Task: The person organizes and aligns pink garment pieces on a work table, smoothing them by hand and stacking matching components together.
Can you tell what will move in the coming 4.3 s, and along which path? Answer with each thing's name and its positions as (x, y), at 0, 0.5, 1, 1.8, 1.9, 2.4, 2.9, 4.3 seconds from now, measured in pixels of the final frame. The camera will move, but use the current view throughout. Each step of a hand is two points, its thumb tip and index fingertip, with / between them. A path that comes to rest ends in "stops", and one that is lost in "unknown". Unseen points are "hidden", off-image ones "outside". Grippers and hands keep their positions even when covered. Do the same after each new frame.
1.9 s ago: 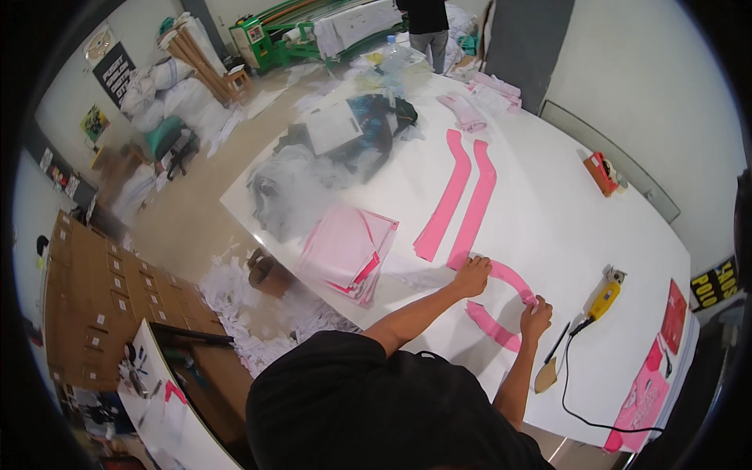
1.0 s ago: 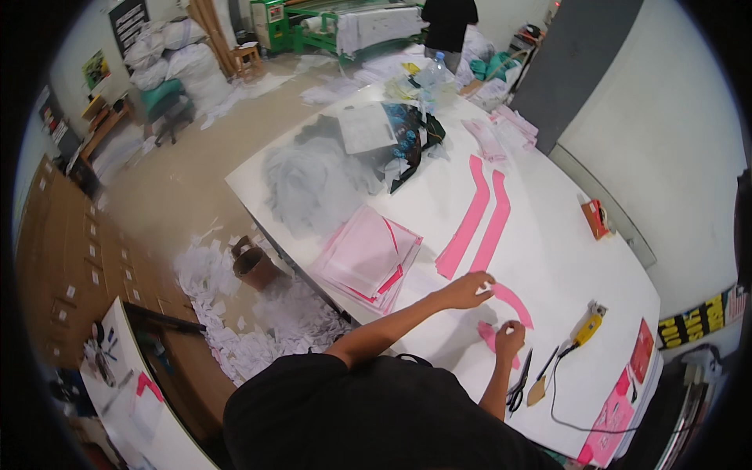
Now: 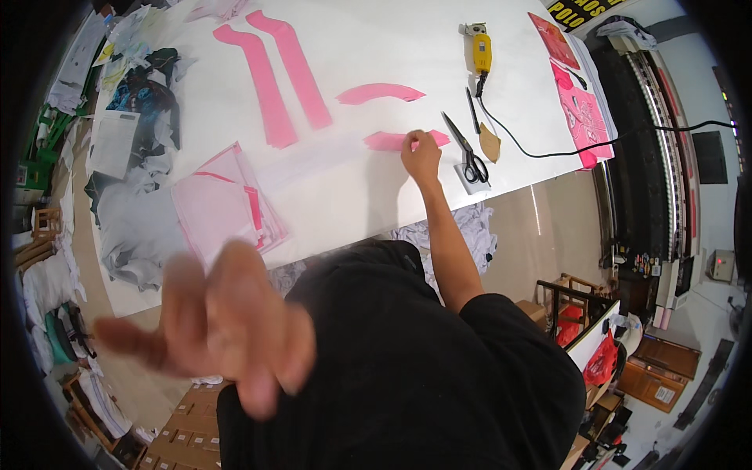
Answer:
left hand: (138, 300)/(214, 320) (285, 213)/(291, 207) (309, 222)/(307, 225) (310, 215)/(305, 231) (310, 214)/(305, 230) (310, 213)/(306, 230) (309, 213)/(306, 230) (339, 224)/(327, 221)
right hand: (412, 141)/(413, 140) (419, 106)/(421, 97) (422, 104)/(420, 98) (414, 106)/(412, 101) (413, 106)/(411, 100) (417, 107)/(413, 100) (417, 106)/(413, 102) (413, 118)/(412, 116)

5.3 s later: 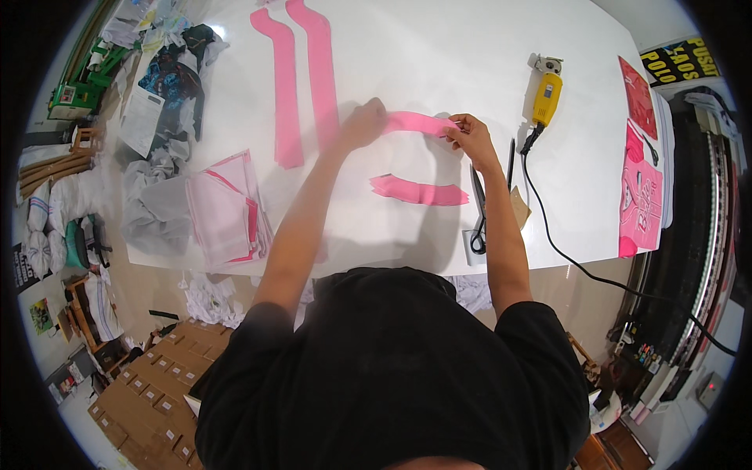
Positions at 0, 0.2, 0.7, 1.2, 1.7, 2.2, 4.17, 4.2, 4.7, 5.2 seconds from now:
left hand: (385, 123)/(377, 115) (377, 126)/(367, 115) (374, 129)/(367, 118) (374, 136)/(366, 127) (372, 135)/(364, 128) (374, 162)/(373, 149) (419, 216)/(416, 218) (414, 214)/(413, 215) (382, 200)/(380, 205) (373, 194)/(377, 203)
right hand: (446, 129)/(449, 124) (447, 127)/(450, 121) (451, 124)/(454, 118) (450, 126)/(452, 119) (449, 120)/(453, 114) (452, 162)/(452, 151) (453, 167)/(454, 162) (453, 166)/(453, 162) (448, 174)/(450, 170) (406, 192)/(407, 183)

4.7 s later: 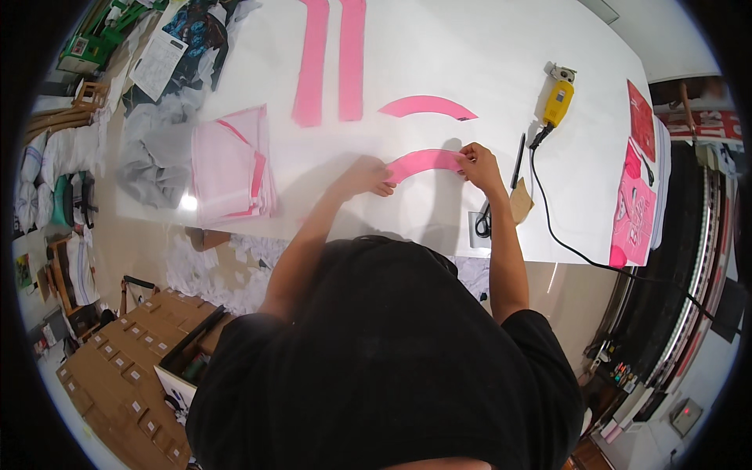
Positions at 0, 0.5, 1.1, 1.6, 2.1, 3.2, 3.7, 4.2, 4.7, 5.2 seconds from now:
left hand: (393, 172)/(389, 178) (385, 165)/(387, 176) (384, 166)/(388, 177) (380, 155)/(385, 172) (382, 158)/(387, 170) (386, 151)/(384, 173) (383, 160)/(377, 176) (386, 176)/(381, 185) (387, 171)/(380, 158) (410, 166)/(406, 158)
right hand: (460, 158)/(461, 155) (418, 168)/(420, 159) (398, 167)/(398, 167) (394, 173)/(393, 171) (390, 179)/(392, 174) (396, 170)/(402, 168) (388, 181)/(389, 175) (451, 160)/(451, 151) (448, 167)/(449, 160) (447, 167)/(451, 163)

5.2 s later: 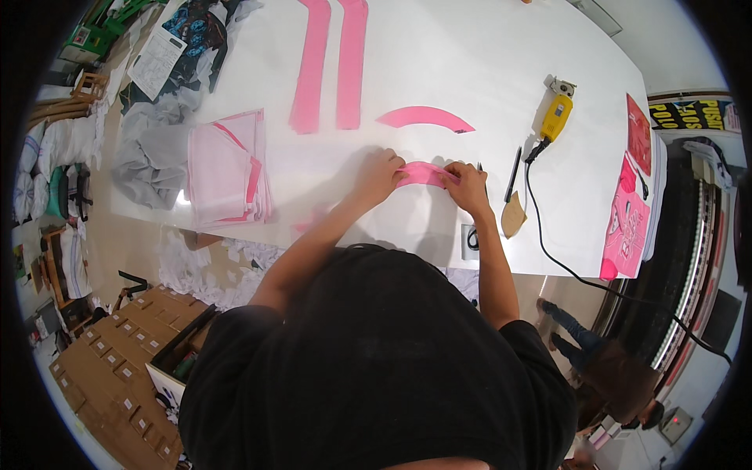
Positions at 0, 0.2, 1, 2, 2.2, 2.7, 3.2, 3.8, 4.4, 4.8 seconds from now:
single curved pink fabric piece: hidden (425, 115) (426, 116) (435, 176) (417, 193) (416, 173) (418, 172) (404, 176) stops
small pale pink fabric piece: (308, 223) (308, 223) (308, 223) (308, 223) (308, 223) (308, 223) (308, 223) (308, 223) (325, 210) (299, 212)
left hand: (404, 176)/(401, 169) (403, 174)/(400, 170) (389, 160)/(386, 150) (423, 169)/(422, 182) (406, 184)/(405, 196) (390, 174)/(380, 180) (387, 179)/(377, 188) (373, 186)/(355, 184) (330, 225)/(320, 217) (305, 220)/(306, 217)
right hand: (441, 178)/(446, 174) (444, 175)/(448, 174) (464, 122)/(464, 121) (469, 164)/(474, 158) (466, 175)/(468, 169) (456, 174)/(458, 173) (455, 176)/(457, 173) (460, 169)/(463, 166) (388, 138)/(392, 136) (311, 187)/(310, 192)

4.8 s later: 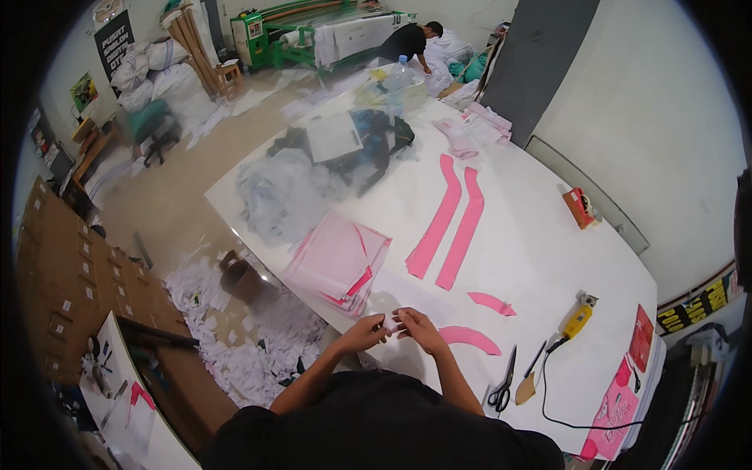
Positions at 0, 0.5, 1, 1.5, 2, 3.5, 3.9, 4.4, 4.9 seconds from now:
small pale pink fabric piece: (391, 323) (363, 297) (338, 271) (371, 294) (418, 328) (407, 337) stops
left hand: (387, 332)/(387, 330) (363, 296)/(363, 293) (339, 278)/(338, 275) (366, 295)/(364, 292) (400, 305)/(397, 303) (411, 212)/(396, 195) (413, 216)/(396, 199) stops
right hand: (403, 312)/(396, 316) (373, 295)/(371, 299) (349, 277)/(343, 278) (389, 301)/(386, 302) (426, 332)/(427, 331) (495, 250)/(504, 250) (493, 260)/(505, 255) (496, 261)/(506, 255) (499, 257)/(507, 256)

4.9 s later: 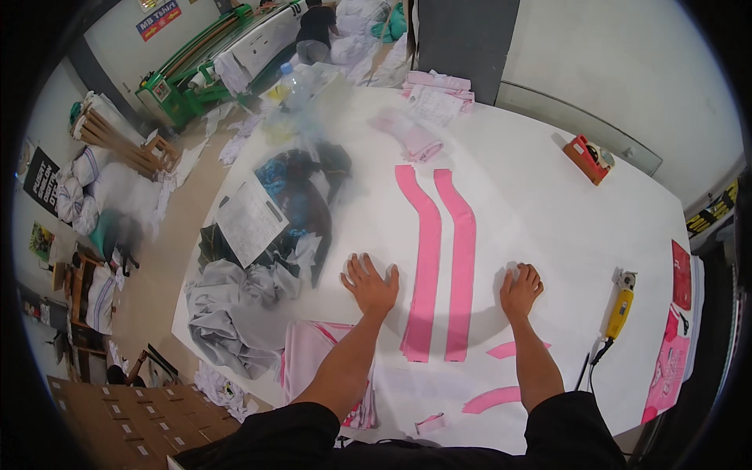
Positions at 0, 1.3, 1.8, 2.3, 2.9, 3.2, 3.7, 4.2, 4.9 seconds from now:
left hand: (392, 269)/(363, 256) (394, 268)/(364, 256) (394, 268)/(365, 256) (395, 268)/(365, 256) (393, 268)/(364, 256) (391, 268)/(362, 256) (390, 266)/(361, 253) (395, 270)/(367, 253) (422, 297)/(418, 277)

